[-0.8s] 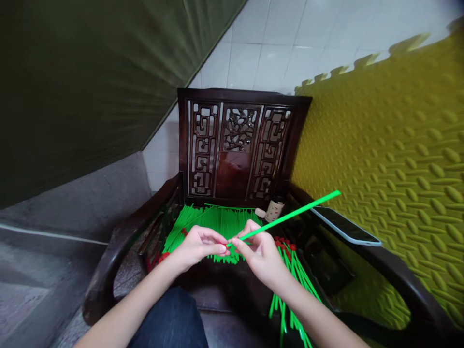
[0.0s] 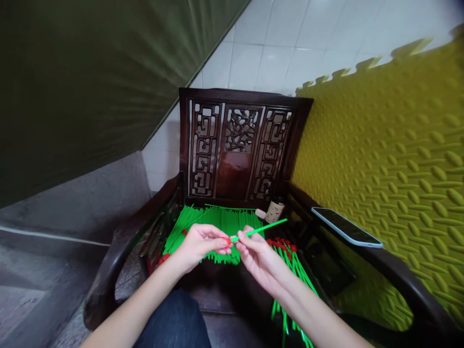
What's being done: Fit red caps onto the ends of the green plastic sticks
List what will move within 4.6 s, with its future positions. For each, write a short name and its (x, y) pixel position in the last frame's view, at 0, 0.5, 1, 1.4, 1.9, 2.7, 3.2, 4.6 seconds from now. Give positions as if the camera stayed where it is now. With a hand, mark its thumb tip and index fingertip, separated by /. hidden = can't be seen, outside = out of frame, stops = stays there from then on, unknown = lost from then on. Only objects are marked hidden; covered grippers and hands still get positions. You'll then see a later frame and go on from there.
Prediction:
green plastic stick: (260, 229) (261, 221) (288, 219) (285, 222) (291, 228) (289, 239) (300, 252) (293, 272)
red plastic cap: (228, 242) (229, 255) (231, 237) (223, 249) (221, 250) (215, 254) (214, 254) (218, 249)
left hand: (229, 243)/(228, 239) (232, 257)/(228, 252) (230, 241)/(230, 234) (225, 251)/(228, 248) (225, 249)/(227, 248) (215, 252)/(210, 266) (216, 254)/(212, 269) (216, 247)/(219, 259)
right hand: (239, 233)/(247, 235) (237, 237)/(246, 239) (243, 226)/(251, 233) (230, 240)/(238, 244) (230, 242)/(235, 250) (225, 248)/(235, 253) (224, 249)/(232, 257) (229, 255)/(236, 257)

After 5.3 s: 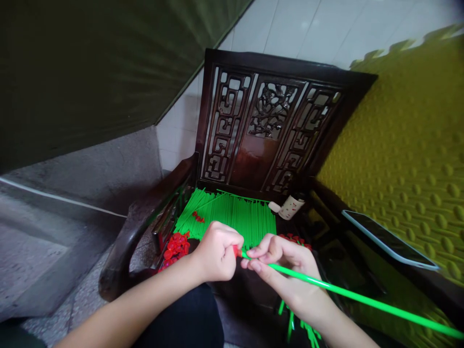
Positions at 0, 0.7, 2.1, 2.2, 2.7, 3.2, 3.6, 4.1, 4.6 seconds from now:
green plastic stick: (348, 294) (361, 293) (360, 312) (365, 313) (373, 296) (375, 299) (352, 261) (353, 259) (274, 277)
red plastic cap: (236, 251) (239, 253) (233, 244) (233, 246) (238, 260) (238, 242) (252, 230) (243, 215) (264, 206)
left hand: (236, 249)/(230, 260) (237, 255)/(229, 260) (235, 241)/(227, 251) (235, 246)/(226, 253) (234, 262)/(229, 264) (236, 235)/(236, 250) (246, 237)/(249, 236) (241, 220)/(241, 223) (238, 216)/(230, 213)
right hand: (250, 260)/(266, 274) (249, 259)/(266, 276) (248, 257)/(258, 267) (248, 261)/(259, 271) (252, 269)/(266, 279) (256, 254)/(265, 259) (275, 233)/(275, 238) (291, 235)/(286, 231) (265, 244)/(260, 244)

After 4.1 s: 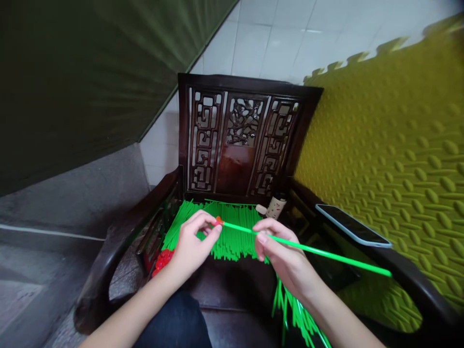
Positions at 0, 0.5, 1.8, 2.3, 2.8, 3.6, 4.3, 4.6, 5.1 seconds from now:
green plastic stick: (306, 248) (257, 279) hidden hidden hidden hidden hidden hidden hidden
red plastic cap: (219, 222) (242, 211) hidden hidden hidden hidden hidden hidden hidden
green plastic stick: hidden hidden hidden hidden hidden (243, 269) (317, 236) (312, 255) (306, 257)
left hand: (219, 227)/(219, 230) (218, 224)/(212, 222) (195, 243)/(193, 238) (195, 238)/(192, 233) unknown
right hand: (258, 235)/(256, 231) (246, 247)/(242, 248) (234, 262)/(234, 255) (237, 258)/(238, 259) (262, 239)/(258, 239) (242, 252)/(242, 256) (256, 241)/(258, 241) (245, 238)/(250, 242) (247, 246)/(242, 241)

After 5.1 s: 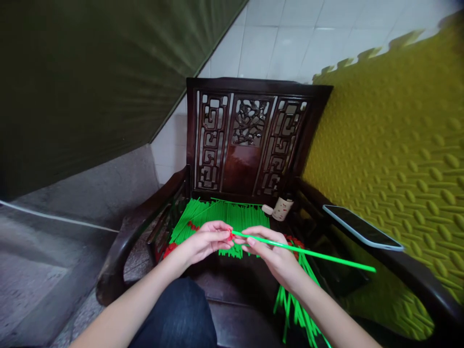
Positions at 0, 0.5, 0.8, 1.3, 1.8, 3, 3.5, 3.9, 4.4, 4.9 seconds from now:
green plastic stick: (304, 251) (306, 251) (306, 248) (305, 240) (296, 241) (287, 230) (307, 243) (297, 223) (291, 221) (299, 233)
red plastic cap: (231, 236) (231, 238) (230, 242) (234, 252) (231, 242) (235, 248) (230, 244) (233, 256) (235, 242) (229, 236)
left hand: (230, 235)/(230, 230) (230, 238)/(230, 233) (230, 242)/(230, 237) (234, 251)/(231, 247) (233, 245)/(229, 243) (237, 249)/(236, 246) (233, 246)/(230, 243) (236, 256)/(234, 252) (236, 243)/(235, 238) (232, 236)/(229, 235)
right hand: (247, 239)/(243, 235) (242, 242)/(244, 242) (242, 245)/(246, 246) (239, 250)/(249, 253) (243, 240)/(248, 243) (250, 241)/(262, 241) (244, 240)/(259, 246) (242, 247)/(260, 244) (248, 228)/(256, 235) (243, 229)/(255, 235)

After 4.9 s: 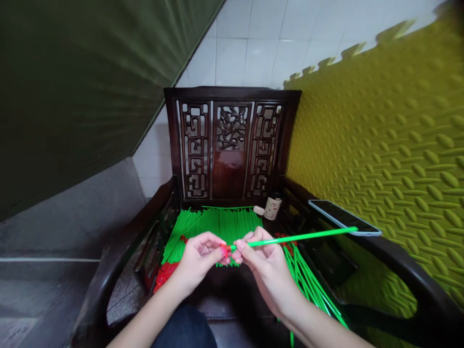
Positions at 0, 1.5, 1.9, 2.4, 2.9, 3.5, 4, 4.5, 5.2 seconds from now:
green plastic stick: (294, 239) (249, 245) (273, 244) hidden hidden hidden hidden hidden hidden
red plastic cap: (225, 250) (199, 226) (254, 205) hidden hidden hidden hidden hidden hidden
left hand: (228, 249)/(224, 248) (202, 226)/(203, 228) (206, 225)/(211, 236) (219, 246)/(217, 255) (201, 275)/(197, 272) (193, 289)/(191, 284) (190, 284)/(188, 279) (191, 278)/(190, 272) (198, 275)/(196, 270)
right hand: (238, 242)/(252, 247) (283, 250)/(284, 248) (297, 287)/(295, 285) (308, 303)/(312, 292) (238, 286)/(234, 268) (236, 267)/(235, 258) (236, 251)/(234, 247) (236, 321)/(230, 318) (257, 314)/(247, 311)

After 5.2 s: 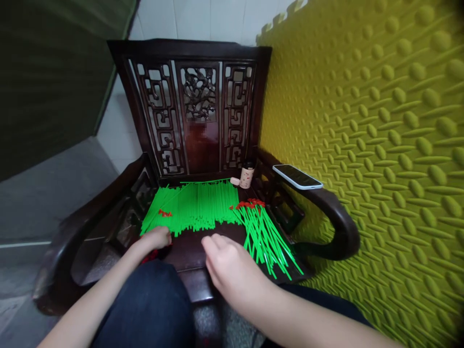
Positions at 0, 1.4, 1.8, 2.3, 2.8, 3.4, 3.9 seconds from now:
green plastic stick: hidden (221, 179) (218, 183) (218, 181) (226, 180) (239, 180) (263, 237)
red plastic cap: hidden (182, 210) (183, 212) (183, 214) (183, 213) (177, 216) (198, 273)
left hand: (175, 240)/(174, 237) (181, 209)/(180, 204) (183, 211)/(181, 206) (182, 213)/(182, 209) (180, 213)/(182, 210) (174, 217)/(173, 216) (196, 270)/(195, 262)
right hand: (211, 256)/(203, 256) (189, 199)/(197, 197) (189, 201)/(196, 202) (186, 204)/(197, 203) (186, 202)/(197, 203) (180, 206)/(191, 207) (214, 258)/(222, 258)

